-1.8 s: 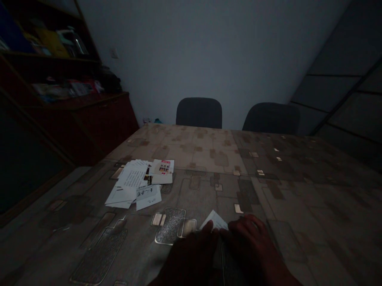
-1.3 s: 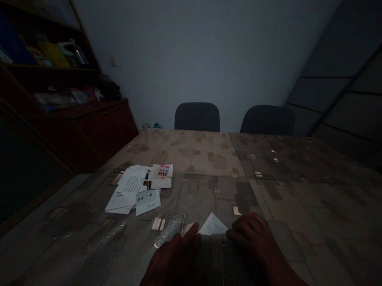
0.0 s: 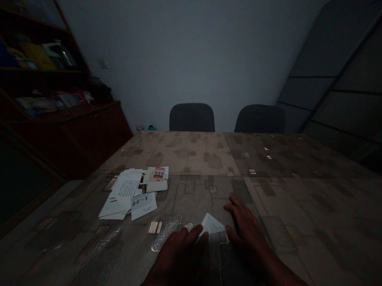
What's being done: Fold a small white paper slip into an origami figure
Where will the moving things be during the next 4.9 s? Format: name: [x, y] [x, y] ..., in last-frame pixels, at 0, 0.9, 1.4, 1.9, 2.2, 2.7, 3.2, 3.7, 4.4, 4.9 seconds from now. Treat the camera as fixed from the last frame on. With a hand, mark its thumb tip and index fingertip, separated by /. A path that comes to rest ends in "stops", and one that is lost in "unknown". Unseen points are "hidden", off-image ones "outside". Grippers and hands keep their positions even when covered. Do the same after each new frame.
small white printed paper slip: [213, 226] [210, 226] [208, 226] [208, 228] [207, 228] [210, 224] [208, 224] [211, 225] [204, 229] [200, 235]
left hand: [202, 266]/[205, 236] [183, 262]/[195, 239] [179, 256]/[194, 239] [180, 255]/[194, 239] [181, 254]/[195, 239] [196, 241]/[195, 211] [205, 232]/[203, 217] [204, 235]/[198, 208] [204, 231]/[205, 223] [194, 220]/[192, 234]
right hand: [232, 227]/[224, 209] [232, 224]/[224, 207] [223, 223]/[216, 213] [222, 224]/[212, 218] [217, 226]/[216, 229] [216, 225]/[221, 229] [219, 224]/[218, 222] [218, 223]/[219, 212] [214, 228]/[212, 237] [220, 231]/[224, 244]

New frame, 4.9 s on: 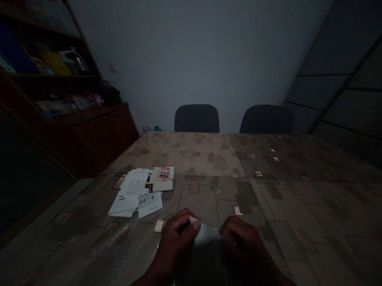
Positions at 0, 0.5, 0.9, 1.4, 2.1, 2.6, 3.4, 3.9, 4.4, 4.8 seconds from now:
small white printed paper slip: [205, 235] [207, 238] [206, 236] [211, 240] [215, 230] [213, 228] [213, 237] [211, 235] [215, 232] [210, 233]
left hand: [199, 220]/[197, 234] [206, 233]/[211, 236] [205, 232]/[210, 235] [202, 236]/[207, 242] [201, 227]/[199, 200] [206, 223]/[208, 217] [208, 231]/[211, 235] [195, 224]/[200, 229] [208, 230]/[208, 219] [208, 226]/[207, 212]
right hand: [225, 232]/[229, 246] [217, 233]/[220, 244] [219, 234]/[221, 244] [219, 233]/[220, 244] [219, 223]/[226, 228] [220, 221]/[224, 227] [221, 232]/[221, 239] [224, 228]/[225, 236] [222, 223]/[224, 231] [216, 228]/[219, 233]

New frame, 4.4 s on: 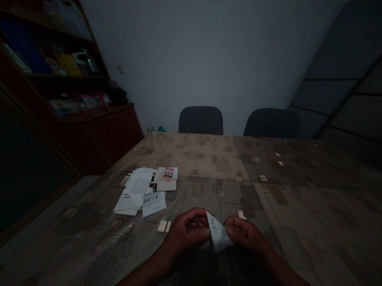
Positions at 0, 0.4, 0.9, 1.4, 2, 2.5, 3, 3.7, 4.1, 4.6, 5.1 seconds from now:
small white printed paper slip: [218, 234] [214, 235] [219, 224] [217, 226] [219, 223] [215, 229] [214, 235] [213, 241] [215, 230] [214, 229] [220, 227]
left hand: [212, 232]/[212, 221] [211, 229]/[210, 214] [208, 229]/[205, 228] [207, 230]/[204, 230] [209, 229]/[206, 230] [212, 230]/[206, 234] [208, 231]/[207, 234] [202, 223]/[207, 219] [212, 239]/[212, 235] [211, 232]/[210, 224] [196, 231]/[209, 213]
right hand: [226, 226]/[228, 234] [220, 230]/[223, 236] [225, 220]/[228, 227] [224, 224]/[227, 230] [226, 222]/[228, 229] [225, 225]/[226, 236] [219, 234]/[220, 231] [220, 237]/[227, 247] [223, 230]/[223, 239] [223, 234]/[220, 213] [227, 223]/[229, 224]

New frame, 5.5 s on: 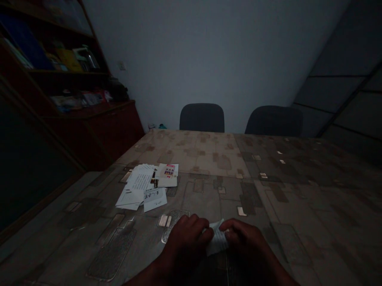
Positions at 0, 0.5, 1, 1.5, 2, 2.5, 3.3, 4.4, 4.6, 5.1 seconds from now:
small white printed paper slip: [217, 238] [217, 238] [216, 232] [223, 233] [222, 219] [223, 219] [222, 219] [221, 226] stops
left hand: [205, 233]/[209, 237] [202, 245]/[207, 245] [203, 238]/[210, 232] [218, 272]/[222, 245] [224, 266]/[224, 227] [224, 266]/[224, 226] [224, 267]/[223, 226] [221, 270]/[223, 234] stops
right hand: [225, 234]/[221, 234] [233, 255]/[223, 246] [224, 239]/[227, 246] [229, 239]/[231, 245] [229, 223]/[232, 228] [228, 221]/[233, 225] [228, 219]/[233, 224] [230, 225]/[232, 231] stops

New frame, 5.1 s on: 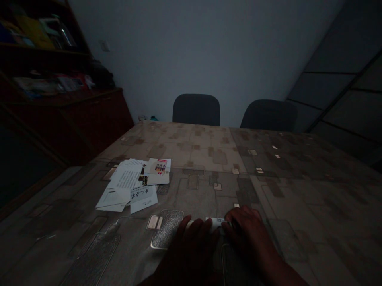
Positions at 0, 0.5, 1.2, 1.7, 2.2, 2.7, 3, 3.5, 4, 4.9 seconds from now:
left hand: [219, 274]/[219, 232] [218, 271]/[219, 234] [216, 268]/[219, 234] [218, 270]/[219, 235] [218, 269]/[219, 234] [214, 261]/[218, 236] [215, 265]/[217, 238] [217, 272]/[218, 235] [217, 272]/[219, 234] [204, 264]/[208, 235]
right hand: [226, 223]/[228, 228] [234, 233]/[227, 231] [236, 229]/[231, 231] [236, 223]/[232, 225] [229, 223]/[232, 225] [230, 220]/[230, 226] [230, 220]/[232, 227] [231, 217]/[230, 225] [234, 232]/[231, 237] [227, 233]/[224, 242]

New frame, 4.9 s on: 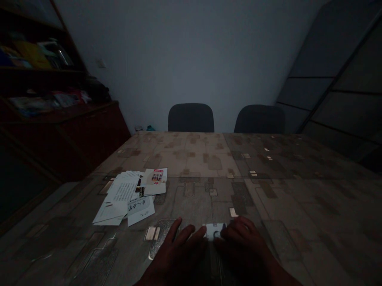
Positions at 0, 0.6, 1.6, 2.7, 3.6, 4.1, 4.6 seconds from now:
left hand: [203, 273]/[206, 242] [202, 271]/[208, 242] [194, 265]/[204, 242] [203, 233]/[203, 217] [208, 239]/[205, 249] [201, 241]/[198, 248] [199, 234]/[197, 242]
right hand: [224, 239]/[222, 247] [229, 239]/[225, 246] [227, 234]/[226, 226] [228, 229]/[229, 236] [221, 234]/[227, 246] [231, 232]/[235, 243] [232, 224]/[225, 224]

